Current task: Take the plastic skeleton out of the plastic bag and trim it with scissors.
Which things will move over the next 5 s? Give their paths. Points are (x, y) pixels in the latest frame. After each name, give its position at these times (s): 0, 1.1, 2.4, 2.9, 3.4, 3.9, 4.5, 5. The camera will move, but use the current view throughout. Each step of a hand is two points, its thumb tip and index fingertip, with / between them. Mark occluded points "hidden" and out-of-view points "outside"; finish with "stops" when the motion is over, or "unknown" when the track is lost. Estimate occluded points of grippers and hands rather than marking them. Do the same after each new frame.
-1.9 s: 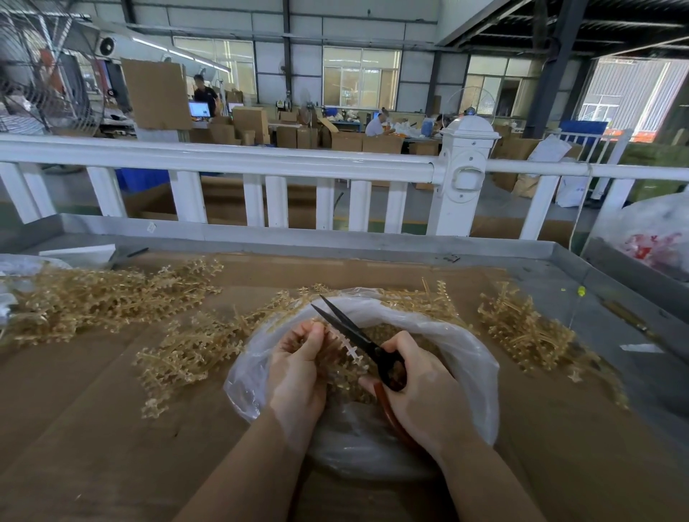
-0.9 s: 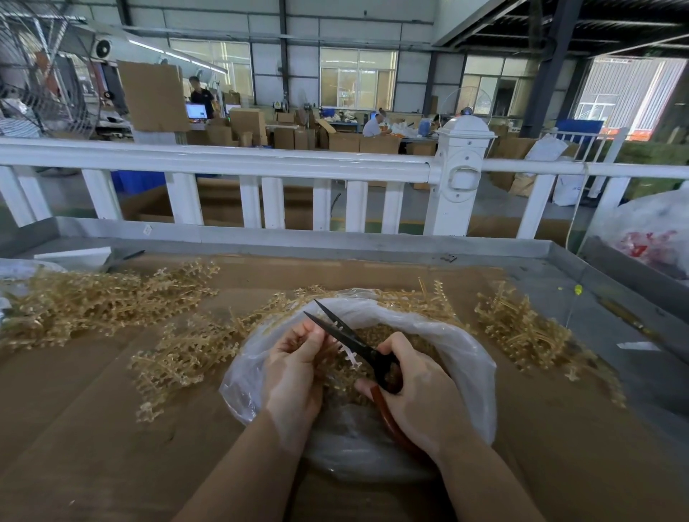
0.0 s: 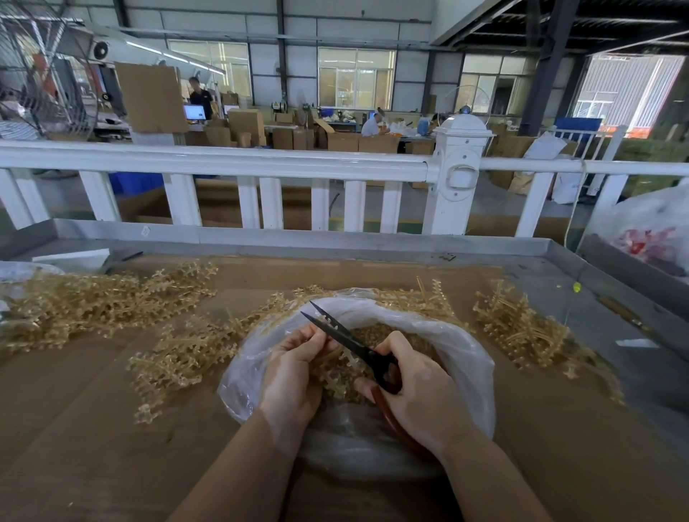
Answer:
black scissors with red handles: (375, 361) (375, 357) (385, 351) (385, 351) (378, 354) (372, 359) stops
gold plastic sprig: (335, 340) (344, 349) (340, 339) (306, 337) (310, 316) (302, 305) (315, 308) (315, 309)
left hand: (328, 334)/(331, 334) (344, 343)/(341, 342) (332, 334)/(337, 324) (337, 339)/(316, 308) (331, 341)/(312, 309) (312, 333)/(292, 306) (321, 337)/(302, 308) (318, 338)/(302, 311)
right hand: (352, 387)/(375, 366) (351, 382)/(377, 363) (365, 373)/(386, 351) (360, 372)/(386, 348) (355, 382)/(378, 355) (353, 390)/(373, 363) (350, 389)/(374, 368) (347, 392)/(375, 369)

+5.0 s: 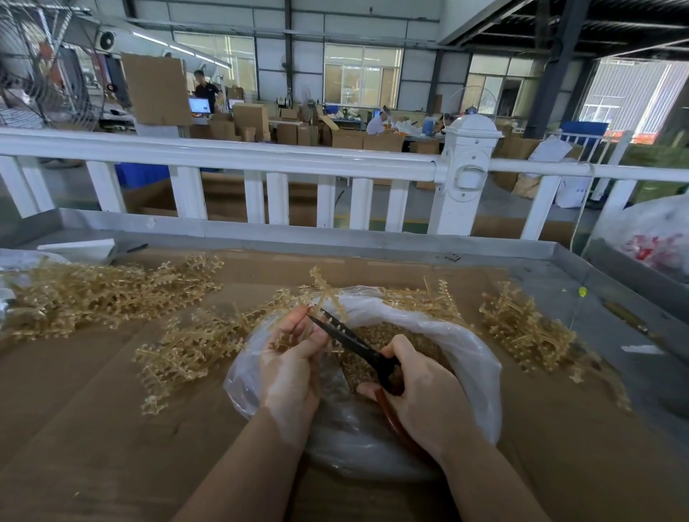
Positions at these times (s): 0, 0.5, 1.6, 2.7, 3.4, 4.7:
black scissors with red handles: (379, 363) (380, 359) (388, 346) (386, 352) (384, 349) (379, 356)
gold plastic sprig: (323, 306) (325, 304) (353, 299) (345, 304) (323, 320) (338, 340)
left hand: (325, 335)/(309, 307) (334, 331)/(313, 302) (357, 334)/(345, 300) (346, 333)/(333, 302) (346, 324)/(330, 305) (331, 337)/(329, 325)
right hand: (354, 390)/(382, 368) (357, 387)/(379, 361) (360, 350)/(383, 342) (357, 367)/(383, 344) (356, 369)/(378, 347) (356, 372)/(376, 349)

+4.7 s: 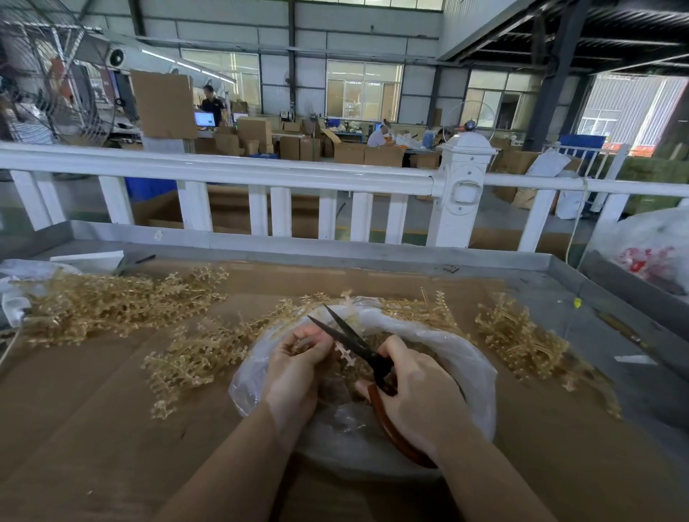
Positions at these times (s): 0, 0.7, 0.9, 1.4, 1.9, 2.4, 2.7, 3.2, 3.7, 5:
left hand: (331, 345)/(329, 334) (335, 338)/(338, 334) (331, 343)/(335, 329) (330, 343)/(334, 336) (324, 344)/(334, 335) (328, 343)/(335, 333) (330, 343)/(334, 335) (334, 349)/(341, 340) (339, 344)/(338, 336) (350, 362)/(345, 330)
right hand: (355, 378)/(374, 357) (357, 377)/(377, 358) (356, 378)/(377, 362) (356, 383)/(377, 363) (345, 379)/(365, 350) (356, 372)/(363, 348) (354, 368)/(364, 354) (360, 370)/(367, 346) (362, 363)/(369, 352) (366, 382)/(381, 361)

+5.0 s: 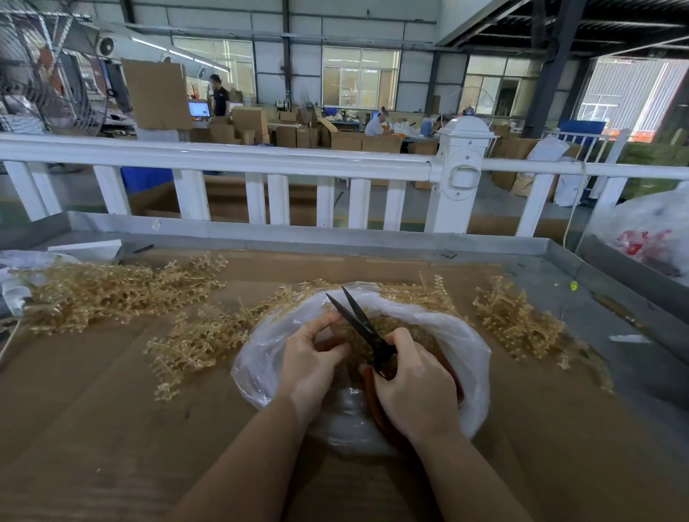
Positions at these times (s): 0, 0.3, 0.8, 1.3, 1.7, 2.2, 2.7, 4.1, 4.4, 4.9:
black scissors with red handles: (380, 348) (384, 346) (383, 345) (383, 345) (371, 352) (368, 355) (369, 357) (375, 349) (370, 351) (369, 353)
left hand: (350, 344)/(344, 313) (340, 337)/(340, 313) (347, 342)/(346, 316) (344, 335)/(351, 324) (333, 338)/(328, 317) (331, 339)/(326, 317) (334, 341)/(315, 326) (331, 329)/(330, 326) (328, 328)/(333, 328) (334, 336)/(342, 330)
right hand: (365, 363)/(380, 343) (366, 365)/(384, 340) (365, 366)/(384, 340) (365, 366)/(383, 339) (348, 374)/(371, 349) (345, 375)/(366, 348) (341, 376)/(368, 352) (347, 368)/(374, 346) (346, 370)/(369, 347) (344, 368)/(365, 342)

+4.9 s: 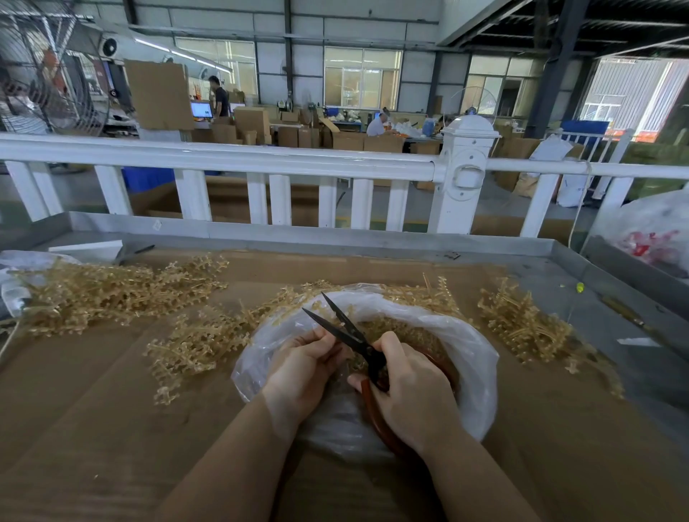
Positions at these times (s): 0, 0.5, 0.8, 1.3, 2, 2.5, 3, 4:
gold plastic sprig: (339, 338) (342, 338) (346, 337) (347, 340) (341, 335) (340, 334) (340, 332) (325, 329)
left hand: (337, 338)/(345, 332) (338, 338)/(339, 333) (339, 337)/(338, 334) (344, 333)/(351, 323) (336, 330)/(336, 317) (336, 332)/(335, 315) (335, 331)/(333, 314) (315, 327)/(312, 314)
right hand: (347, 372)/(369, 345) (346, 372)/(369, 345) (346, 369)/(370, 343) (352, 368)/(377, 349) (357, 370)/(383, 348) (356, 369)/(383, 345) (352, 370)/(383, 352) (346, 385)/(369, 358)

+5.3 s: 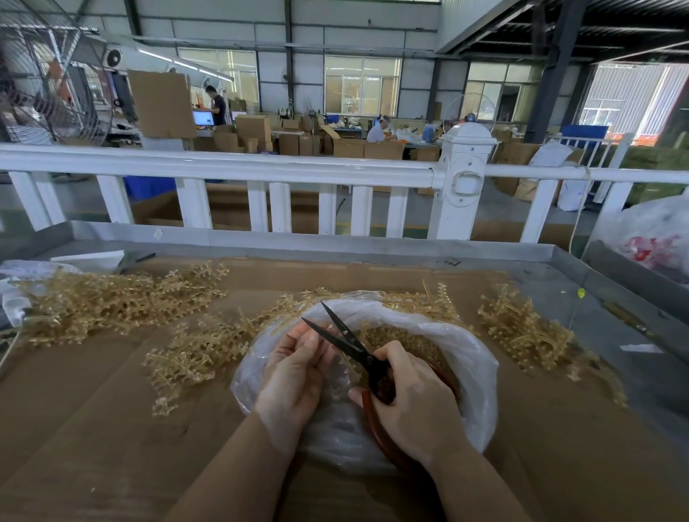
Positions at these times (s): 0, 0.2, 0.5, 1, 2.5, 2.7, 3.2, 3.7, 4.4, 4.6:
left hand: (318, 335)/(319, 324) (318, 335)/(319, 324) (318, 335)/(320, 323) (320, 339)/(319, 328) (323, 339)/(323, 326) (323, 337)/(322, 326) (321, 336)/(320, 325) (335, 346)/(334, 333) (336, 346)/(332, 333) (341, 350)/(334, 335)

